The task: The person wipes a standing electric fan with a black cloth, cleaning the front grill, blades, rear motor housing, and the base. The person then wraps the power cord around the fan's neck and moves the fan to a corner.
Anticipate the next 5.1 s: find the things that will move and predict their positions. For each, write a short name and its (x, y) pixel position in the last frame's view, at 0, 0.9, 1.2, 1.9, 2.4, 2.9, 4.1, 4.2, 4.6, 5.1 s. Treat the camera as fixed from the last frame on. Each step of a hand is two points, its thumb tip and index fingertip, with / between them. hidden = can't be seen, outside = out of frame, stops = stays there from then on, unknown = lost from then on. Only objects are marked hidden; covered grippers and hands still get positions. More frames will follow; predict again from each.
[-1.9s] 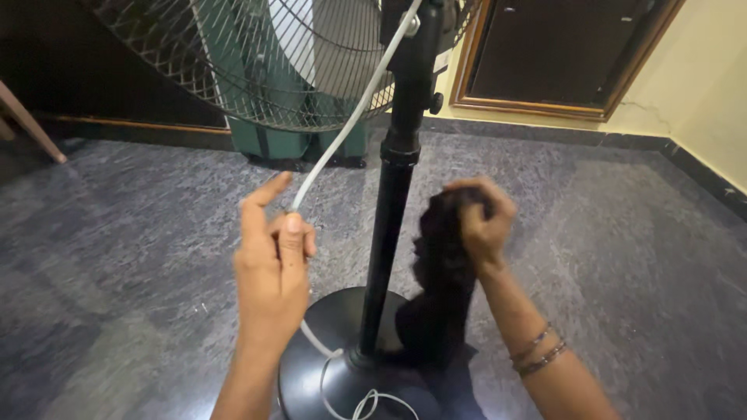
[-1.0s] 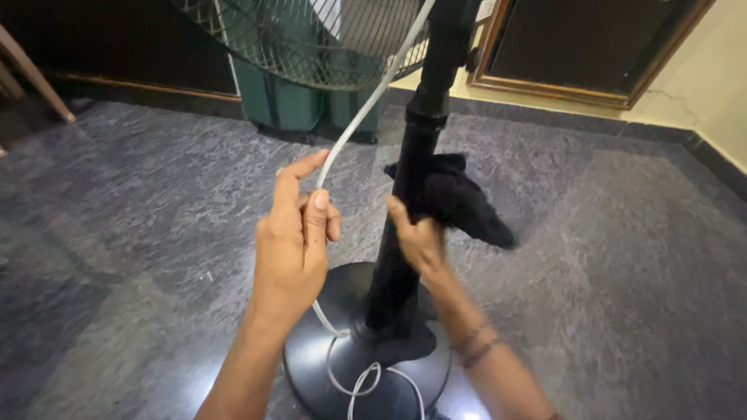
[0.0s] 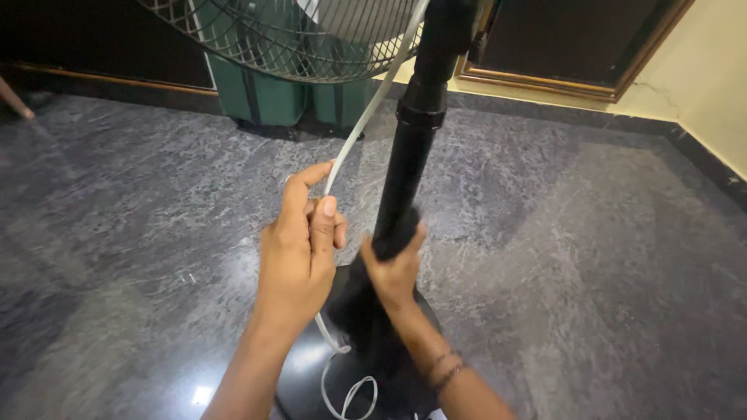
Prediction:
black cloth: (379, 286) (394, 287) (434, 262) (492, 323) (513, 348) (495, 377) (431, 380) (428, 378) (429, 339) (415, 405)
white power cord: (324, 201) (317, 230) (265, 279) (214, 284) (390, 332) (306, 363) (350, 327) (354, 344) (347, 352) (222, 374)
left hand: (329, 199)/(328, 171) (323, 224)/(334, 204) (286, 270)/(295, 255) (258, 278)/(208, 262) (403, 377)/(421, 355) outside (377, 287)/(367, 257) (387, 291)/(372, 266) (386, 295)/(369, 273) outside/(247, 408)
right hand: (363, 238)/(414, 213) (384, 273)/(406, 263) (424, 247)/(430, 231) (536, 289)/(546, 254) (558, 316)/(547, 296) (537, 362)/(523, 335) (405, 364)/(424, 333) (402, 361)/(420, 331) (386, 318)/(393, 292) outside/(362, 380)

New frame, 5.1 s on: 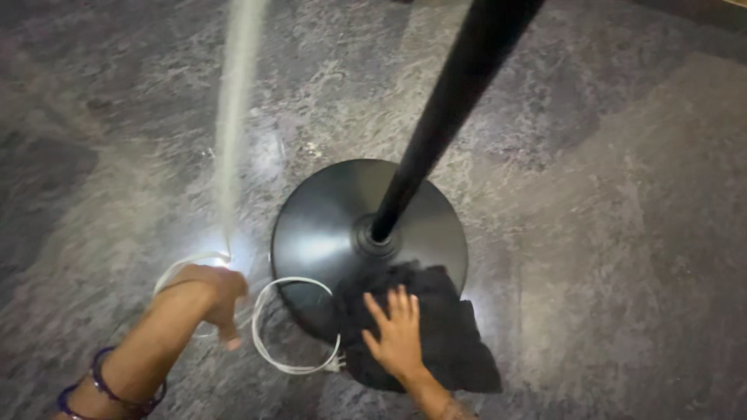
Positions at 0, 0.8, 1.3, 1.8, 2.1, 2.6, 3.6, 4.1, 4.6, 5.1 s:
black cloth: (420, 327) (358, 323) (454, 279) (428, 296) (429, 102) (376, 252) (394, 180) outside outside (586, 35)
white power cord: (224, 257) (250, 248) (260, 251) (274, 267) (268, 256) (277, 266) (298, 257) (320, 226) (336, 208) (282, 231)
left hand: (231, 340)/(237, 305) (233, 233)/(231, 229) (264, 240)/(261, 237) (299, 237)/(294, 231) (312, 234)/(306, 226) (301, 232)/(296, 230) (308, 218)/(318, 189) (344, 215)/(362, 170) (374, 186)/(380, 179) (405, 418)/(413, 405)
right hand: (363, 331)/(367, 292) (316, 327)/(306, 289) (423, 238)/(438, 218) (423, 277)/(438, 249) (420, 92)/(514, 56) (372, 230)/(399, 210) (393, 144)/(449, 108) outside unknown

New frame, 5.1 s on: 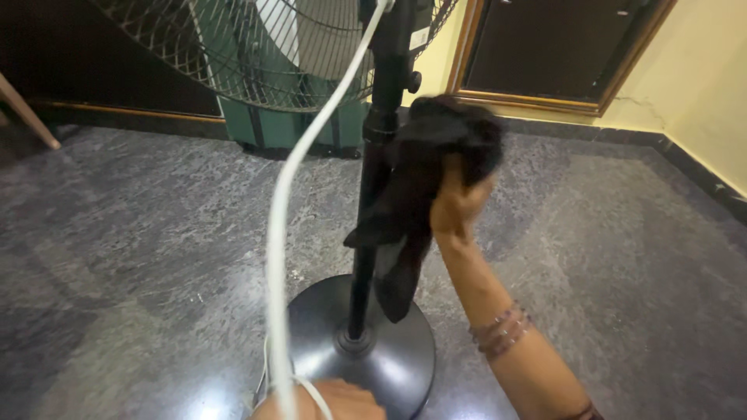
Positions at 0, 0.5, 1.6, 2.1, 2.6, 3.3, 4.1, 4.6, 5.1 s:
black cloth: (420, 181) (296, 172) (456, 246) (565, 46) (520, 48) (436, 252) (426, 293) stops
white power cord: (280, 338) (220, 224) (403, 206) outside (288, 22) (422, 113) (427, 129) (381, 171) (329, 4)
left hand: outside outside (383, 195)/(374, 189) unknown
right hand: (442, 146)/(459, 126) (310, 37)/(319, 30) (467, 212)/(467, 196) outside outside (416, 250)/(418, 218) (387, 231)/(380, 218) (538, 159)/(532, 156) outside

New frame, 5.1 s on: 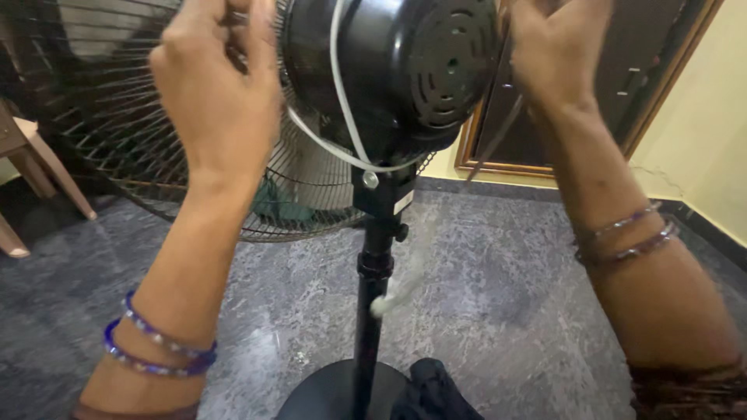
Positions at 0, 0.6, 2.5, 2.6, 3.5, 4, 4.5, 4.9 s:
white power cord: (344, 134) (380, 155) (444, 81) (460, 73) (374, 90) (378, 124) (371, 100) (400, 118)
left hand: outside/(262, 12) (399, 250)/(388, 226) (432, 46)/(412, 19) (426, 54)/(392, 45) (418, 133)/(442, 106) unknown
right hand: outside (417, 258)/(407, 272) unknown

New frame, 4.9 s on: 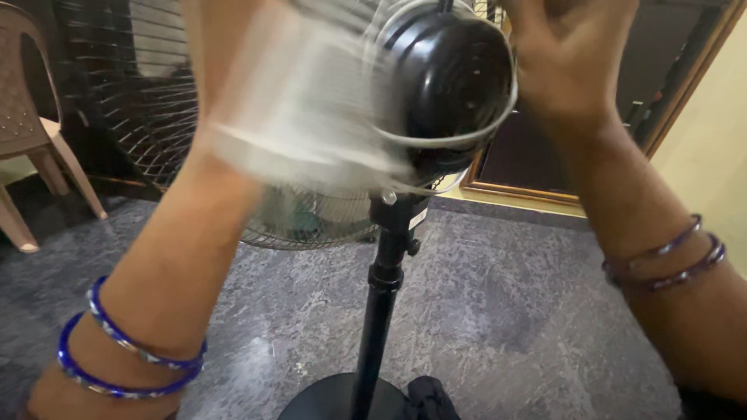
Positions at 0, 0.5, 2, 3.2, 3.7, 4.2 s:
white power cord: (426, 140) (481, 59) (426, 139) (412, 61) (401, 59) (434, 71)
left hand: outside/(305, 0) (483, 69)/(474, 40) (431, 68)/(417, 32) (441, 144)/(432, 150) (479, 153)/(472, 134) (412, 149)/(344, 128)
right hand: outside/(504, 12) (541, 52)/(544, 21) (494, 6)/outside (554, 73)/(522, 51) (523, 80)/(524, 59) (541, 63)/(537, 44)

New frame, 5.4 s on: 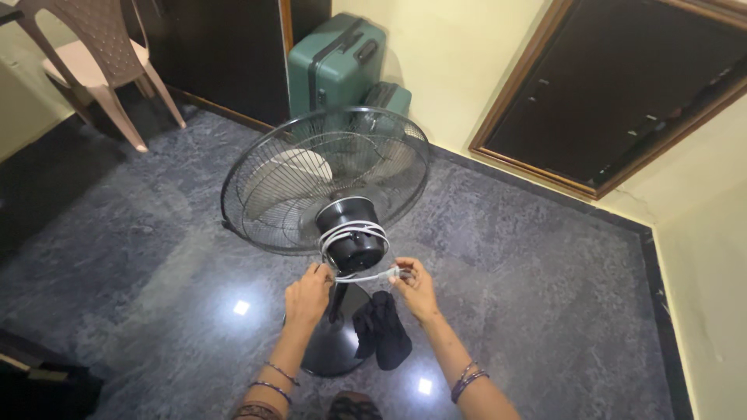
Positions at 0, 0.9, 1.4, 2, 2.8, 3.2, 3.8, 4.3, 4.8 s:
white power cord: (350, 243) (361, 256) (369, 249) (373, 252) (385, 247) (382, 252) (368, 258) (370, 264) (383, 257)
left hand: (329, 281)/(328, 277) (333, 262)/(334, 257) (357, 245)/(358, 234) (367, 244)/(366, 236) (380, 244)/(370, 245) (379, 261)/(375, 252) (369, 303)/(352, 305) (364, 308)/(351, 308) (376, 277)/(384, 279)
right hand: (391, 278)/(396, 260) (376, 282)/(389, 266) (394, 261)/(396, 240) (393, 264)/(393, 248) (400, 240)/(393, 238) (402, 242)/(398, 232) (400, 295)/(400, 292) (395, 299)/(399, 291) (419, 295)/(417, 282)

